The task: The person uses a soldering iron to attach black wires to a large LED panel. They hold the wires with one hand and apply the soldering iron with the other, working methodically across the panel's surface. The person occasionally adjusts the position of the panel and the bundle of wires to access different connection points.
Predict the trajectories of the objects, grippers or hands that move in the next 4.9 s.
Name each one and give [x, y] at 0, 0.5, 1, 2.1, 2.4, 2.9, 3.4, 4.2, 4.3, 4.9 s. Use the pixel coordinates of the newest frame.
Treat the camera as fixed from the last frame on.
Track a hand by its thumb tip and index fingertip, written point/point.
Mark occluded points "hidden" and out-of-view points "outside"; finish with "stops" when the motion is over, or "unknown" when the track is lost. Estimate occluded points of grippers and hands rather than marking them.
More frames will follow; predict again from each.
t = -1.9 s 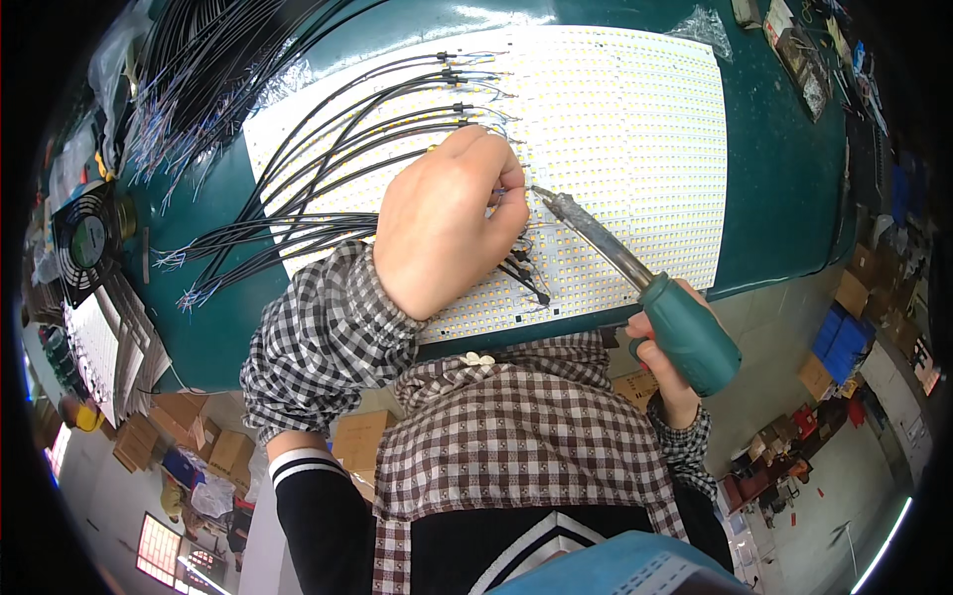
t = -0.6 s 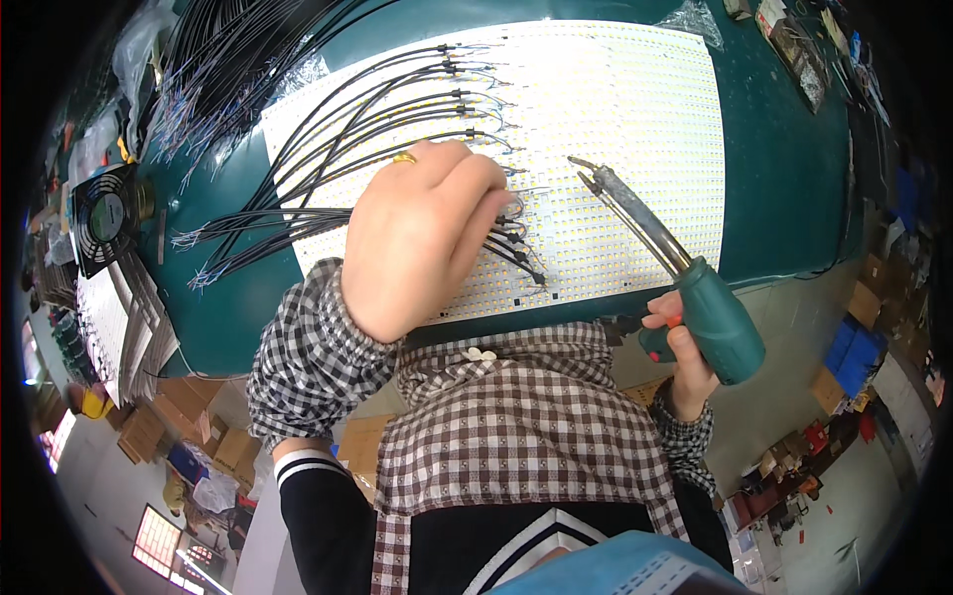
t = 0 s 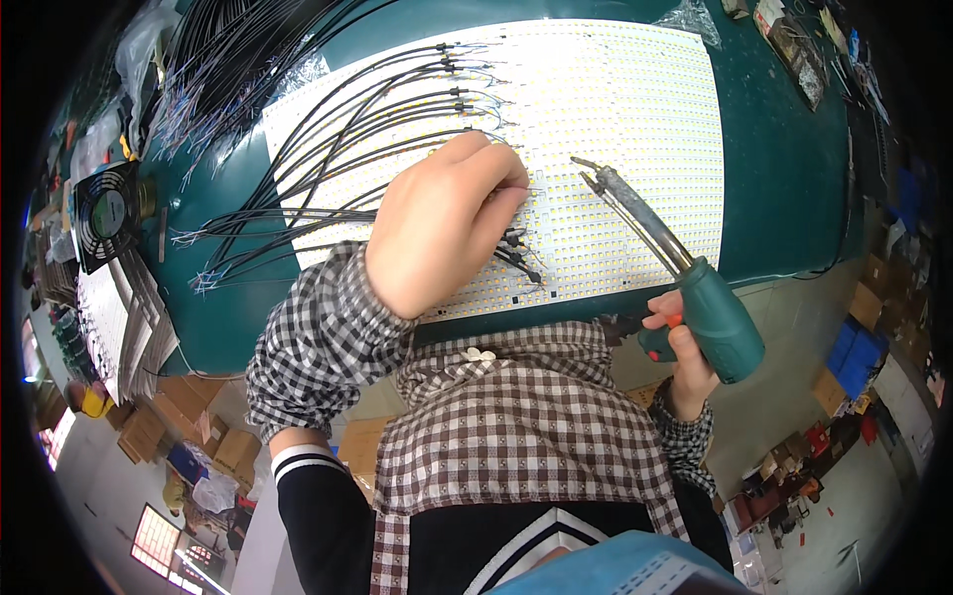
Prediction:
green soldering gun: [698, 278] [688, 285] [676, 295] [683, 302] [682, 296] [688, 283] [688, 279] stops
black cable: [360, 196] [370, 189] [374, 188] [384, 194] [371, 192] stops
left hand: [508, 193]/[509, 186] [510, 189]/[501, 187] [516, 193]/[506, 189] [528, 198]/[518, 194] [523, 200]/[512, 192] [498, 242]/[489, 214] [492, 223]/[497, 215] [481, 204]/[475, 193] [486, 204]/[482, 197] [496, 189]/[491, 182]
right hand: [676, 323]/[668, 290] [667, 331]/[662, 292] [636, 351]/[672, 283] [638, 357]/[678, 289] [638, 350]/[679, 284] [643, 336]/[682, 271] [667, 326]/[661, 292] stops

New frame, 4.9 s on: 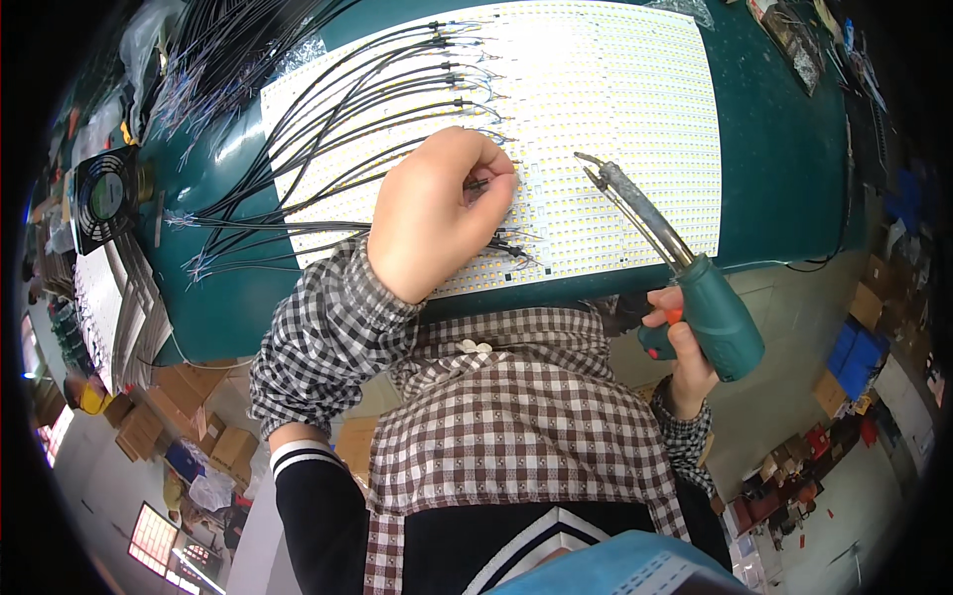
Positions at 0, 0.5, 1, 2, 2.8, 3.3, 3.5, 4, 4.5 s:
green soldering gun: [698, 274] [696, 284] [675, 291] [676, 291] [689, 280] [688, 277] [692, 274] [692, 275] [690, 284]
black cable: [354, 225] [364, 227] [365, 224] hidden [370, 160] stops
black cable: hidden hidden hidden hidden [348, 241] [348, 226] [345, 225] [356, 222] [367, 212]
right hand: [676, 321]/[668, 287] [672, 328]/[666, 291] [632, 347]/[670, 279] [631, 343]/[668, 278] [661, 324]/[665, 287] stops

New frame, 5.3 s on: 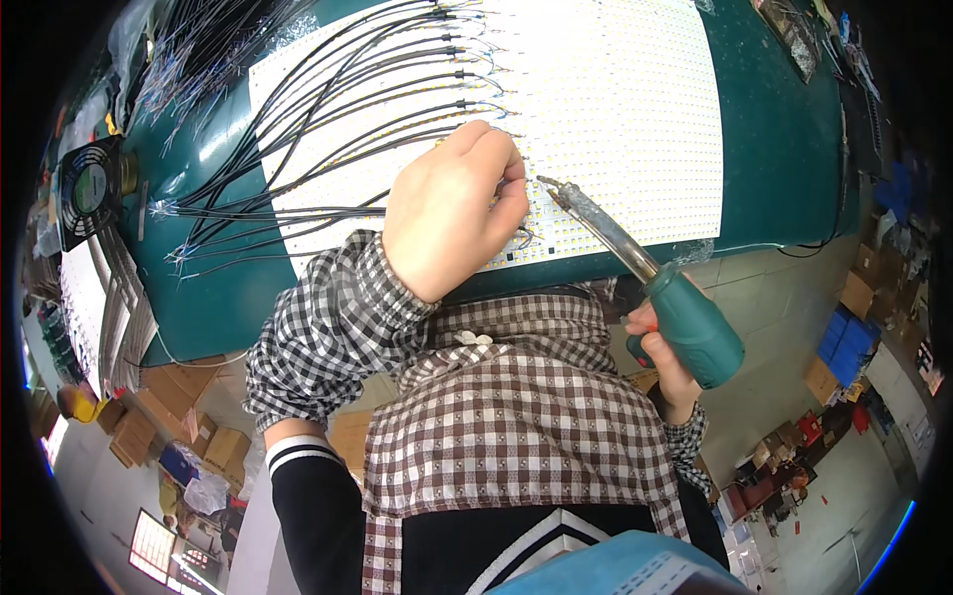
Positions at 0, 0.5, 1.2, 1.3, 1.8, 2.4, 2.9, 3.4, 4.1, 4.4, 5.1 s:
green soldering gun: [667, 284] [663, 283] [672, 281] [672, 281] [673, 283] [687, 280] [673, 278] [664, 276] [659, 276] [660, 277] [668, 277]
left hand: [510, 182]/[504, 180] [513, 182]/[507, 180] [513, 180]/[510, 176] [514, 182]/[508, 178] [514, 198]/[507, 189] [503, 213]/[504, 202] [497, 180]/[498, 168] [508, 179]/[503, 176] [511, 173]/[508, 170] stops
right hand: [628, 339]/[662, 274] [624, 337]/[658, 275] [642, 337]/[654, 296] [644, 335]/[654, 299] [631, 337]/[668, 272] [664, 324]/[659, 290] [637, 331]/[664, 271] [624, 331]/[658, 268] [623, 329]/[655, 268] [623, 330]/[656, 269] [628, 334]/[663, 270]

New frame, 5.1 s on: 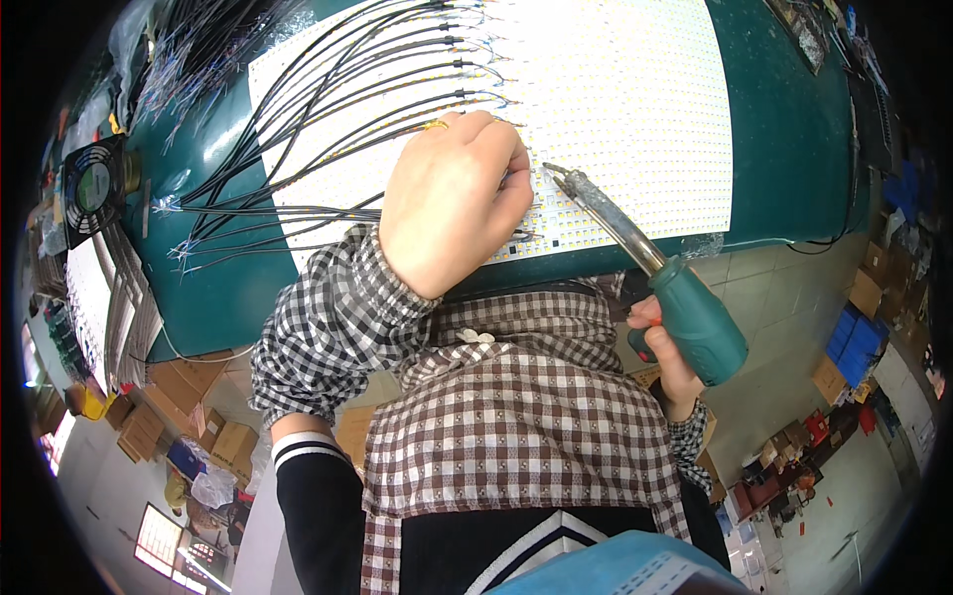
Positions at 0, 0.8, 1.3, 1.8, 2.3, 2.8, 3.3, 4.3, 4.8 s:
green soldering gun: [672, 277] [698, 276] [682, 286] [667, 285] [661, 283] [671, 284] [688, 276] stops
left hand: [514, 173]/[510, 169] [510, 195]/[509, 188] [513, 188]/[508, 182] [515, 183]/[510, 177] [513, 184]/[510, 174] [514, 181]/[509, 171] [496, 236]/[509, 224] [489, 202]/[495, 191] [473, 204]/[474, 194]
right hand: [630, 333]/[667, 270] [673, 323]/[665, 285] [661, 330]/[654, 296] [628, 336]/[660, 277] [625, 336]/[657, 277] [630, 339]/[667, 274] [666, 321]/[661, 291] [670, 326]/[664, 288] [668, 329]/[666, 285]

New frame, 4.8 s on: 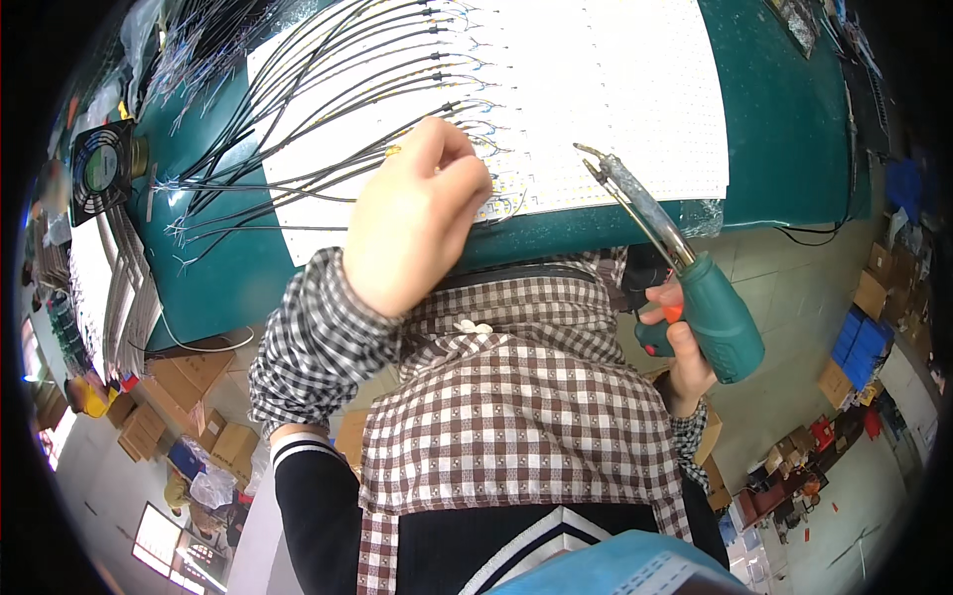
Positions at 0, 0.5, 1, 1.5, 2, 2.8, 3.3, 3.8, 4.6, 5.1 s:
green soldering gun: [700, 272] [702, 275] [691, 280] [687, 279] [672, 279] [662, 276] [669, 277] [665, 276] [671, 277] [677, 275]
left hand: [475, 192]/[476, 181] [485, 176]/[487, 167] [493, 175]/[490, 167] stops
right hand: [676, 322]/[673, 278] [677, 324]/[677, 276] [666, 324]/[665, 275] [664, 324]/[659, 286] [630, 338]/[667, 270] [623, 333]/[658, 267] [625, 335]/[662, 267] [623, 334]/[659, 268] [628, 333]/[665, 268] [650, 326]/[652, 304]

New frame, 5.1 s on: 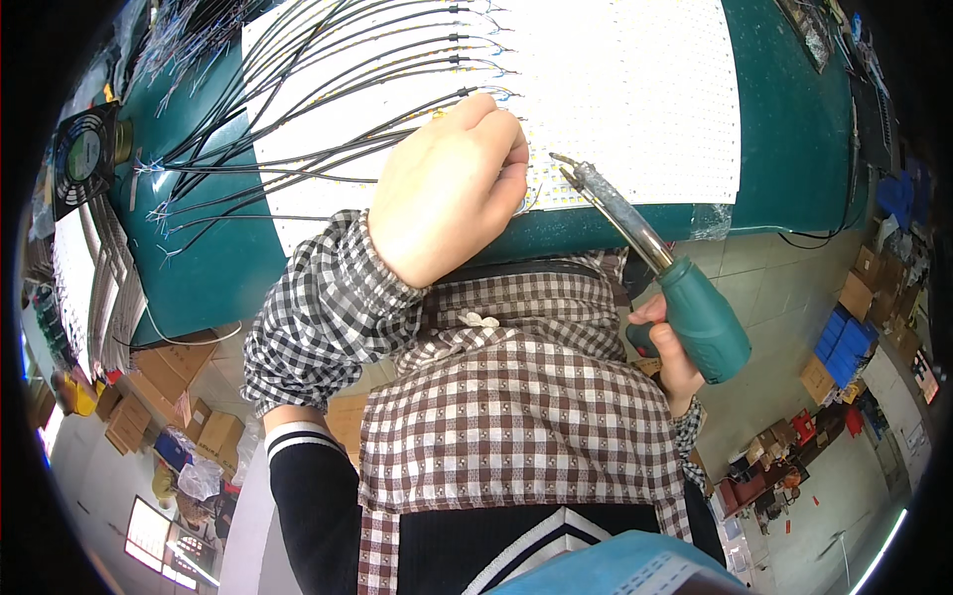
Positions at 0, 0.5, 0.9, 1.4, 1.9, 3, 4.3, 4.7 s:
green soldering gun: [679, 277] [703, 276] [706, 280] [690, 288] [677, 294] [663, 297] [816, 135] [795, 126]
white LED panel: [509, 71] [509, 71] [509, 71] [509, 71] [509, 71] [509, 71] [499, 84] [483, 80]
black cable: [354, 77] [354, 77] [354, 77] [354, 77] [354, 77] [354, 77] [331, 93] [317, 98]
black cable: [359, 89] [359, 89] [359, 89] [359, 89] [359, 89] [359, 89] [336, 103] [323, 111]
black cable: [372, 131] [372, 131] [372, 131] [372, 131] [372, 131] [372, 131] [363, 142] [349, 147]
left hand: [511, 165]/[507, 152] [498, 194]/[504, 184] [513, 189]/[506, 183] [511, 191]/[501, 186] [508, 188]/[502, 186] [509, 189]/[500, 186] [310, 213]/[275, 214] [277, 228]/[267, 218]
right hand: [652, 325]/[653, 303] [676, 324]/[668, 291] [679, 329]/[675, 283] [667, 335]/[669, 281] [638, 342]/[667, 284] [619, 348]/[655, 285] [825, 160]/[788, 113] [801, 155]/[763, 102]

